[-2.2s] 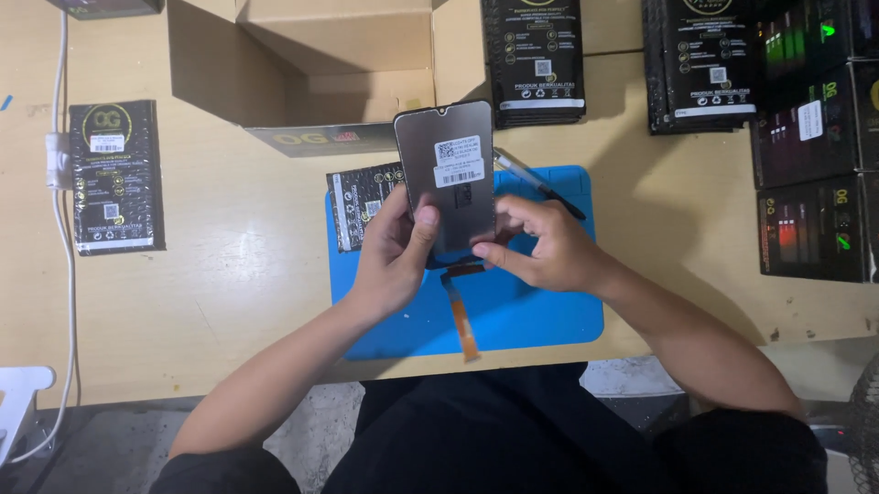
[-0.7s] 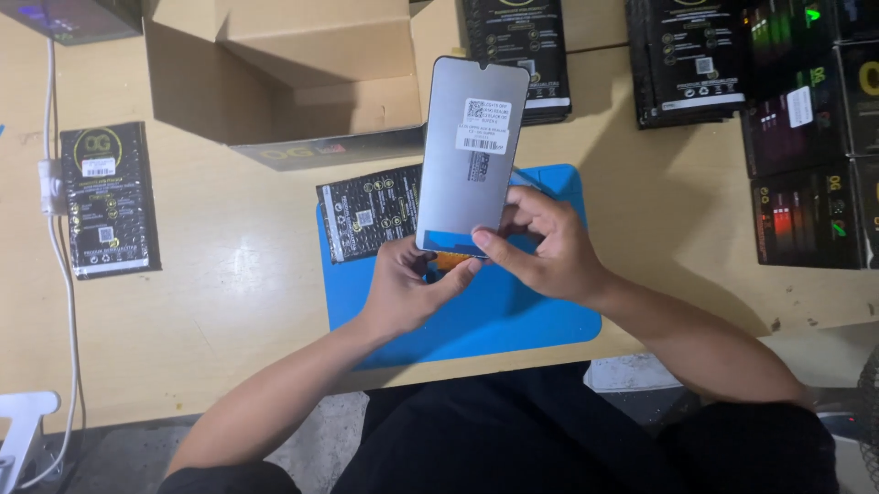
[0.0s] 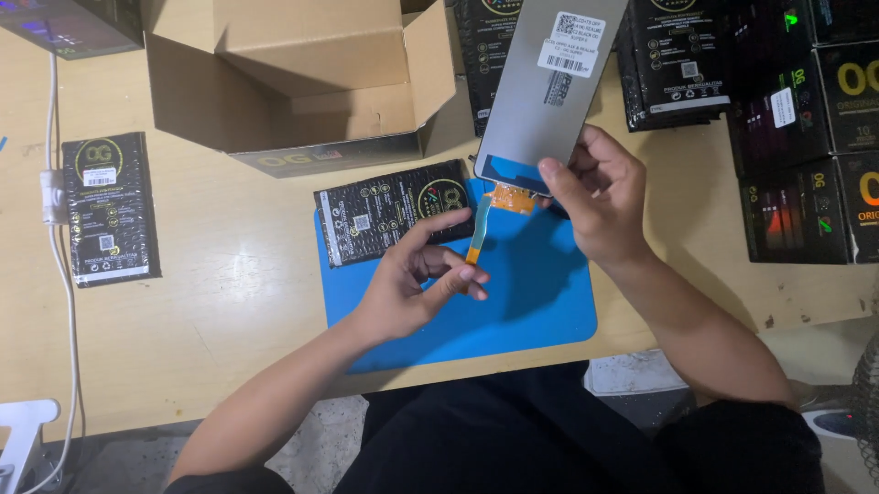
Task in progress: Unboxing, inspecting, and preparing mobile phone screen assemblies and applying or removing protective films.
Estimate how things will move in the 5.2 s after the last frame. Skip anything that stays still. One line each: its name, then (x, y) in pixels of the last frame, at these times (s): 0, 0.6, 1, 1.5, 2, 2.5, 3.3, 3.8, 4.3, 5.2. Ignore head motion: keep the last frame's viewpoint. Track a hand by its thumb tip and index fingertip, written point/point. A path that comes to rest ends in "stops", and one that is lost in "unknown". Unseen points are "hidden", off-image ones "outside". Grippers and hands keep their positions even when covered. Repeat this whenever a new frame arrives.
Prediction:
phone screen assembly with orange flex cable: (552, 85) (519, 97) (497, 114) (505, 113) (439, 220) (449, 233) (469, 242) (475, 244) stops
pen with black grip: (517, 185) (517, 185) (517, 185) (517, 185) (517, 185) (502, 178) (513, 180) (566, 185) (541, 204) (537, 206)
left hand: (475, 274)/(472, 212) (480, 305)/(485, 288) (465, 286)/(469, 276) (457, 289)/(457, 268) (356, 220)/(356, 174) (402, 208)/(417, 200) (423, 221)/(424, 188) (430, 228)/(432, 195) stops
right hand: (542, 161)/(540, 144) (518, 155)/(517, 152) (500, 178)/(498, 169) (516, 186)/(512, 171) (497, 245)/(495, 251) (524, 182)/(513, 169) (540, 207)/(526, 185) (520, 213)/(538, 199) (475, 229)/(484, 222) (470, 202)/(493, 215)

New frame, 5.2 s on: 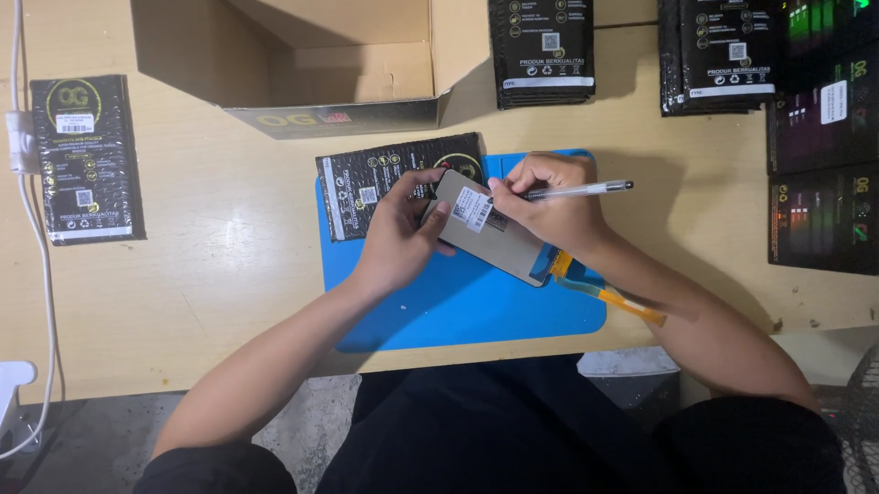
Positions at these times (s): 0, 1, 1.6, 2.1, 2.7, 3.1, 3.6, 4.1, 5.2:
phone screen assembly with orange flex cable: (494, 229) (494, 230) (492, 229) (494, 229) (501, 231) (501, 238) (500, 254) (558, 218) (556, 113)
black OG bubble pouch: (387, 181) (387, 181) (387, 181) (387, 181) (387, 181) (387, 181) (387, 181) (406, 191) (417, 202)
pen with black grip: (563, 192) (563, 189) (566, 190) (567, 192) (582, 140) (535, 162) (572, 175) stops
left hand: (448, 204)/(448, 175) (447, 205)/(447, 175) (448, 203)/(447, 174) (448, 207)/(448, 176) (452, 207)/(450, 175) (456, 210)/(457, 172) (453, 213)/(452, 175) (464, 223)/(437, 148) (476, 237)/(434, 141)
right hand: (489, 181)/(512, 198) (491, 179)/(516, 196) (495, 179)/(517, 194) (494, 180)/(513, 196) (546, 137)/(564, 183) (529, 167)/(549, 157) (498, 214)/(478, 167) (559, 170)/(538, 114) (602, 107)/(643, 62)

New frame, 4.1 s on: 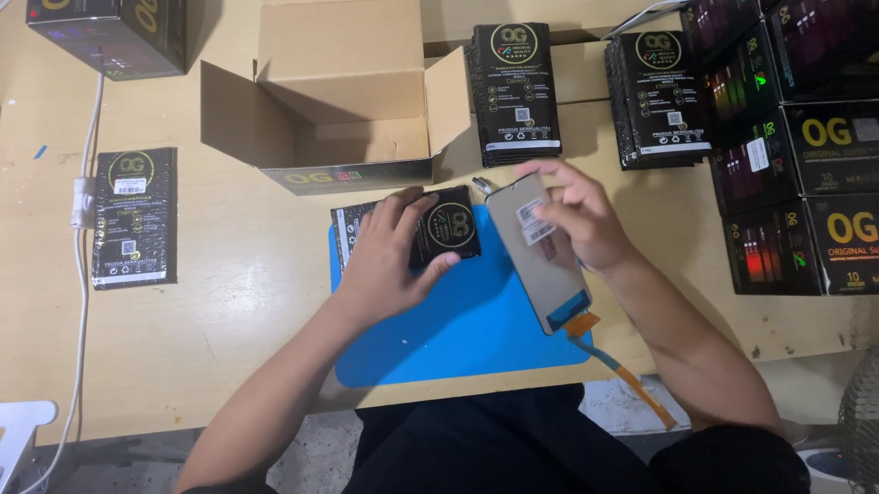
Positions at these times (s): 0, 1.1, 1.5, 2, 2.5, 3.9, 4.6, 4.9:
phone screen assembly with orange flex cable: (538, 252) (532, 169) (497, 184) hidden hidden hidden hidden hidden
black OG bubble pouch: (408, 233) (418, 242) (418, 241) (449, 241) (459, 219) (684, 83) (677, 85) (677, 85)
black OG bubble pouch: (518, 86) (518, 86) (518, 86) (518, 86) (518, 86) (518, 86) (549, 83) (565, 59)
left hand: (458, 257)/(434, 198) (469, 271)/(431, 192) (473, 271)/(420, 184) (473, 268)/(429, 185) (434, 231)/(427, 200) (471, 266)/(469, 235) (462, 258)/(464, 235) (448, 254)/(450, 219)
right hand: (535, 212)/(515, 169) (567, 162)/(597, 128) (518, 194)/(539, 161) (484, 240)/(482, 208) (498, 225)/(508, 178) (642, 102)/(690, 71) (583, 126)/(594, 107) (583, 156)/(609, 133)

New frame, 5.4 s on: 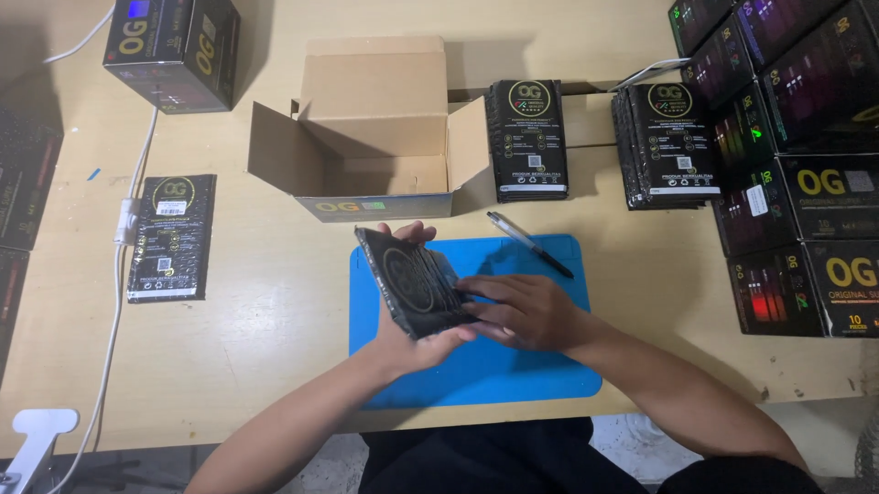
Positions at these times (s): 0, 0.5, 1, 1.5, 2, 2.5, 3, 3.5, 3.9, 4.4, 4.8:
phone screen assembly with orange flex cable: hidden hidden hidden (526, 237) (600, 192) (597, 207) (591, 212) (585, 214) (525, 266) (488, 251) (473, 237)
black OG bubble pouch: (419, 285) (462, 267) (463, 266) (459, 257) (447, 256) (425, 258) (422, 250) (401, 251) stops
left hand: (484, 330)/(381, 226) (474, 296)/(436, 221) (459, 294)/(478, 243) (461, 294)/(467, 228) (460, 298)/(453, 235) (436, 301)/(441, 244) (435, 288)/(439, 235) (416, 293)/(419, 235) (474, 294)/(481, 273) (470, 283)/(485, 281) (484, 291)/(485, 272)
right hand: (462, 323)/(468, 309) (552, 295)/(543, 263) (517, 271)/(504, 254) (544, 238)/(541, 253) (672, 170)/(651, 175) (671, 171)/(646, 182) (660, 168)/(643, 185) (650, 171)/(635, 187) (565, 216)/(560, 239) (500, 267)/(500, 273) (500, 290)/(499, 289)

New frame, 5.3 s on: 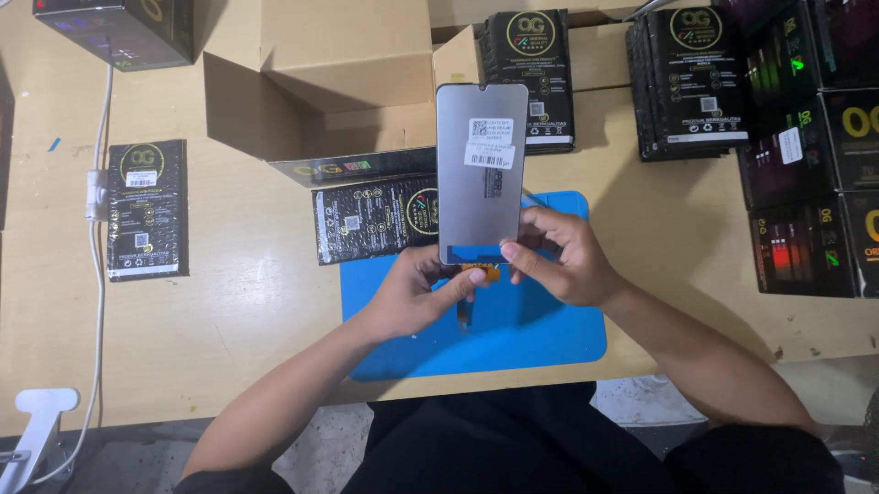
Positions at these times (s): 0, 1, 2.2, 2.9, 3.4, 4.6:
phone screen assembly with orange flex cable: (481, 174) (476, 177) (491, 179) (553, 123) (568, 102) (545, 118)
left hand: (486, 282)/(485, 287) (474, 277)/(480, 288) (478, 277)/(478, 264) (468, 261)/(484, 233) (487, 290)/(496, 257) (488, 298)/(495, 290)
right hand: (505, 247)/(498, 248) (497, 247)/(494, 250) (490, 252)/(502, 259) (535, 212)/(530, 205) (560, 167)/(553, 163) (544, 198)/(539, 192)

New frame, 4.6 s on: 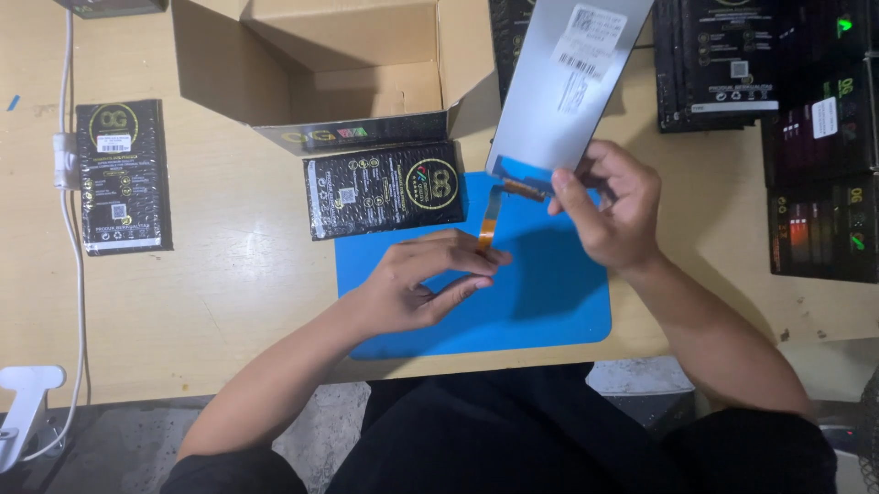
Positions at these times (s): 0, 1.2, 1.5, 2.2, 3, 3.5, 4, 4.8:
phone screen assembly with orange flex cable: (567, 82) (472, 230) (470, 232) (441, 217) (458, 156) (481, 175) (479, 163) (487, 190)
phone screen printed protective film: hidden hidden hidden hidden (458, 156) (481, 175) (479, 239) (504, 249)
left hand: (497, 283)/(504, 276) (478, 292)/(493, 295) (484, 273)/(482, 267) (369, 241)/(382, 212) (403, 177)/(400, 172) (455, 221)/(453, 177) (439, 218)/(440, 181) (439, 241)/(446, 188)
right hand: (559, 174)/(553, 167) (499, 267)/(500, 288) (507, 259)/(498, 284) (500, 238)/(504, 180) (558, 171)/(551, 155) (565, 155)/(569, 150) (532, 276)/(528, 280) (600, 231)/(608, 229)

